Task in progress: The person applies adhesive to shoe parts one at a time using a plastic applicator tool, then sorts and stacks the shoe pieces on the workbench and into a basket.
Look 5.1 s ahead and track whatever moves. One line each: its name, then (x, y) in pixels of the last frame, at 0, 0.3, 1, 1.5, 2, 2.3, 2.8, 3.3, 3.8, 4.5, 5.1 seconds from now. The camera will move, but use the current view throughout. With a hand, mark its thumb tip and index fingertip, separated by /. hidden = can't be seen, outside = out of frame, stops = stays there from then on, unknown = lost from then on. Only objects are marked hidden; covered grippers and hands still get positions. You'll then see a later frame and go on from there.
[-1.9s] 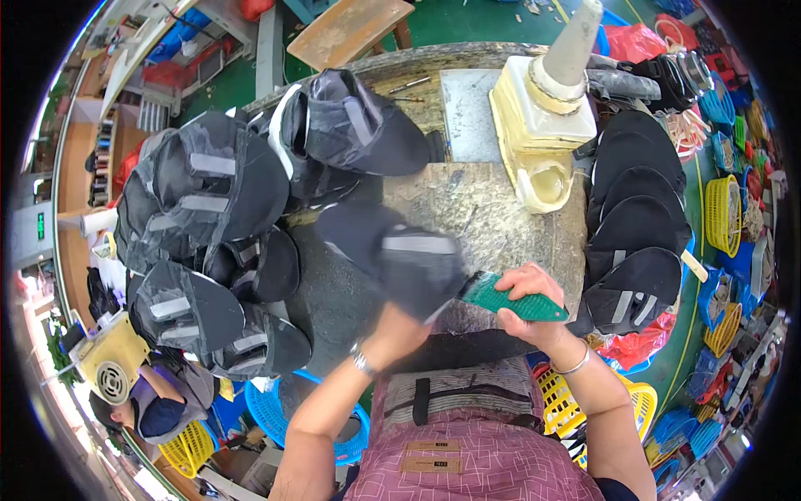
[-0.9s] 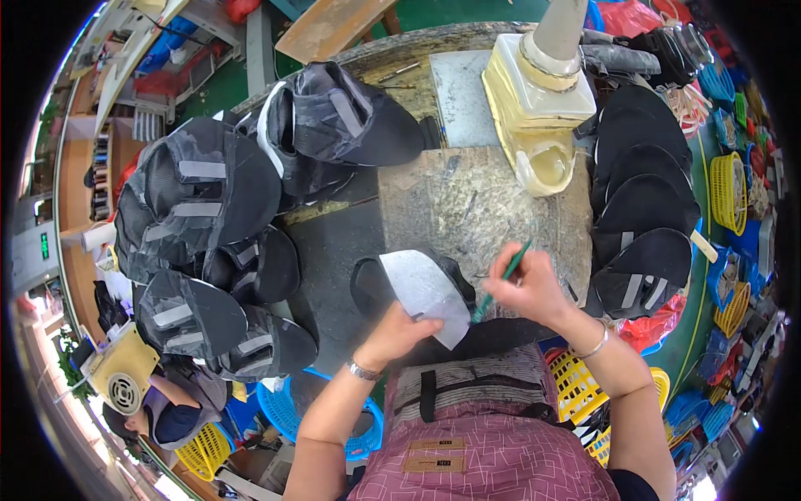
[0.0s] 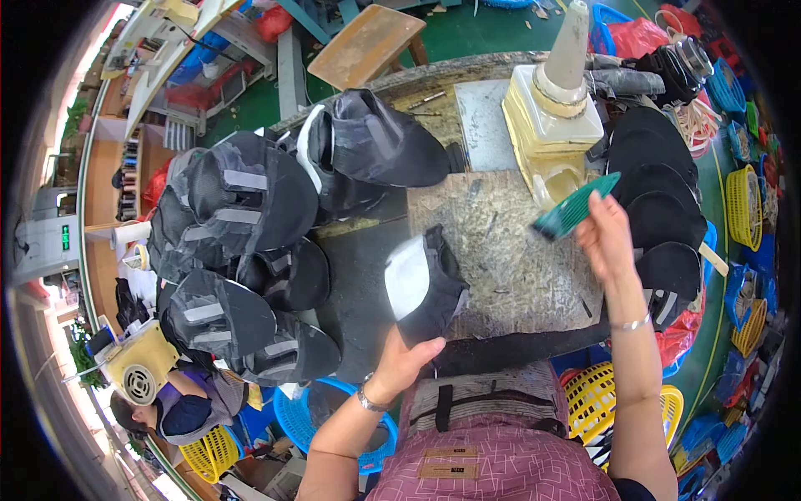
green glue brush: (574, 208) (486, 278) (616, 329) (679, 324) (679, 327) (680, 329) (627, 351) (586, 243) (578, 191) (458, 330) (590, 230)
black shoe upper with grey stripes: (425, 286) (428, 293) (422, 127) stops
black shoe upper with grey stripes: (667, 283) (667, 283) (667, 283) (658, 285) (656, 284) (656, 291) (579, 316) (425, 316) (446, 311) (434, 292) (380, 325)
left hand: (439, 337)/(444, 305) (432, 343)/(443, 307) (397, 154)/(390, 149) (626, 286)/(629, 245) (642, 254)/(629, 234) (645, 253)/(635, 235) (536, 382)/(549, 343) (412, 338)/(409, 320) (438, 340)/(438, 320) (441, 339)/(432, 308) (397, 367)/(410, 334)
right hand: (593, 195)/(581, 204) (472, 299)/(489, 277) (597, 326)/(609, 304) (668, 323)/(684, 312) (673, 350)/(689, 339) (665, 333)/(676, 323) (600, 356)/(612, 349) (582, 250)/(584, 229) (596, 195)/(592, 190) (458, 336)/(465, 320) (593, 242)/(596, 230)

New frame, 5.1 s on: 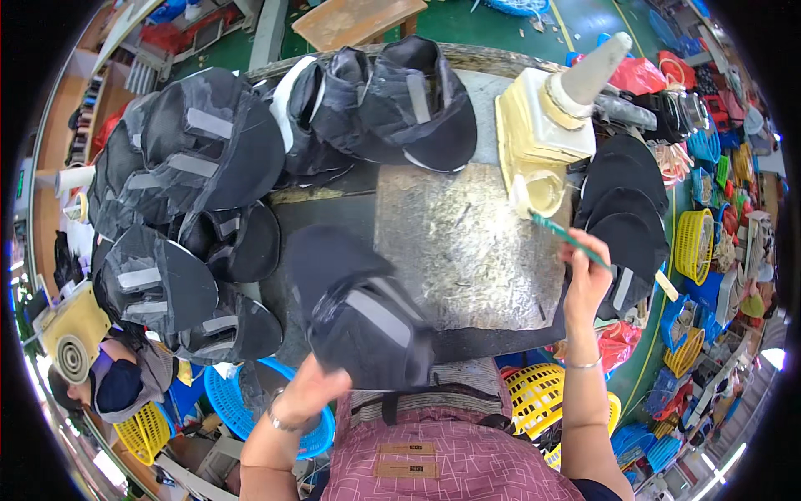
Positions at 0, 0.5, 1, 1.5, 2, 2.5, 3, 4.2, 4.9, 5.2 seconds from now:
green glue brush: (567, 238) (453, 268) (477, 337) (567, 207) (488, 228) (501, 306) (569, 213) (584, 338) (668, 360) (580, 348)
black shoe upper with grey stripes: (357, 311) (386, 294) (372, 276) (382, 306) (411, 288) (405, 270) (383, 257) (252, 208) stops
black shoe upper with grey stripes: (626, 257) (626, 257) (626, 257) (626, 257) (626, 257) (626, 257) (626, 257) (626, 257) (636, 318) (560, 320)
left hand: (362, 358)/(375, 321) (404, 345)/(410, 313) (393, 312)/(393, 279) (411, 320)/(402, 291) (429, 314)/(421, 273) (420, 298)/(413, 247) (386, 298)/(391, 278) (228, 256)/(207, 246) (610, 239)/(601, 208) (526, 380)/(536, 343)
right hand: (569, 250)/(573, 239) (445, 260)/(452, 258) (459, 336)/(476, 324) (564, 218)/(572, 207) (474, 243)/(483, 245) (496, 304)/(506, 293) (578, 206)/(566, 209) (562, 331)/(577, 316) (657, 345)/(663, 332) (582, 355)/(599, 330)

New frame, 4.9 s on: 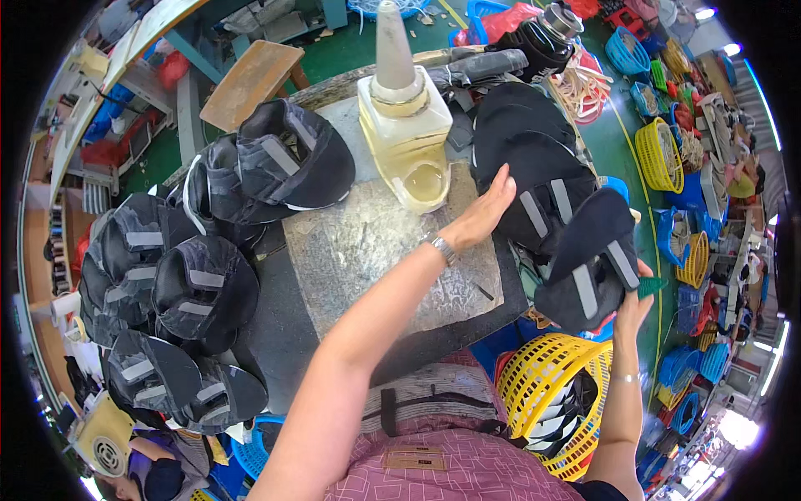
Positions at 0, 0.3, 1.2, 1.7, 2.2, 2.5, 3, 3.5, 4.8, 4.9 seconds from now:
green glue brush: (648, 287) (523, 317) (374, 378) (384, 363) (403, 347) (459, 200) (373, 318) (406, 289) (392, 287) (422, 328)
black shoe upper with grey stripes: (591, 261) (463, 299) (301, 329) (302, 324) (302, 338) (318, 339) (334, 320) (337, 324) (308, 299) (311, 298)
left hand: (514, 197)/(501, 170) (452, 368)/(457, 328) (321, 361)/(336, 341) (303, 352)/(318, 332) (301, 360)/(314, 347) (324, 372)/(307, 340) (350, 361)/(333, 333) (350, 360)/(338, 335) (349, 339)/(344, 306) (343, 324)/(343, 295)
right hand: (628, 278)/(631, 261) (532, 323)/(533, 291) (389, 380)/(360, 359) (400, 365)/(385, 346) (403, 352)/(381, 324) (464, 205)/(459, 197) (381, 321)/(378, 304) (396, 301)/(399, 286) (386, 293)/(399, 279) (404, 334)/(415, 319)

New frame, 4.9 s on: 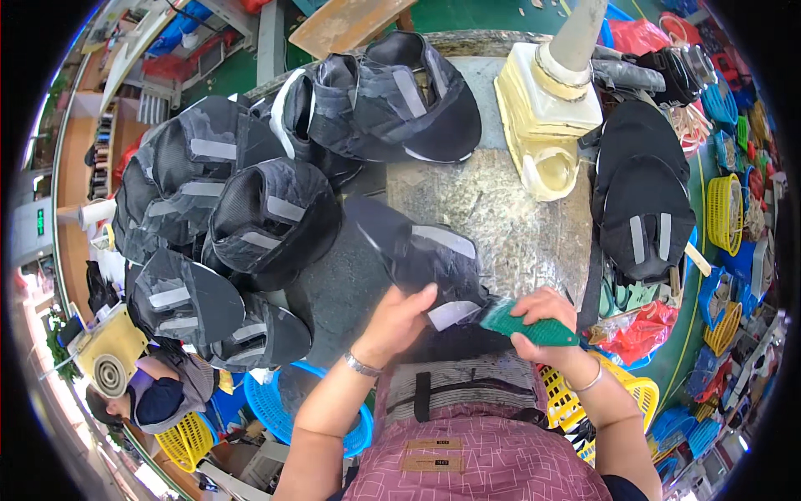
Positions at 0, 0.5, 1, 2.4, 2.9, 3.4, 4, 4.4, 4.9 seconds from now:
green glue brush: (527, 324) (580, 174) (503, 244) (530, 282) (516, 304) (676, 275) (684, 236) (718, 340) (567, 383)
black shoe upper with grey stripes: (417, 263) (418, 296) (431, 281) (421, 299) (273, 304) (270, 316) stops
black shoe upper with grey stripes: (646, 218) (646, 218) (646, 218) (646, 218) (646, 218) (646, 218) (646, 212) (675, 259) (521, 294)
left hand: (438, 297)/(441, 264) (440, 313)/(438, 288) (440, 296)/(437, 264) (392, 315)/(424, 297) (263, 349)/(254, 328) (240, 383)/(214, 374) (638, 171)/(619, 141) (633, 195)/(635, 184) (454, 319)/(481, 289)
right hand: (504, 325)/(523, 313) (581, 184)/(585, 182) (489, 254)/(498, 252) (493, 295)/(510, 279) (511, 303)/(518, 296) (660, 269)/(681, 253) (665, 234)/(668, 232) (722, 317)/(712, 305) (568, 374)/(578, 351)

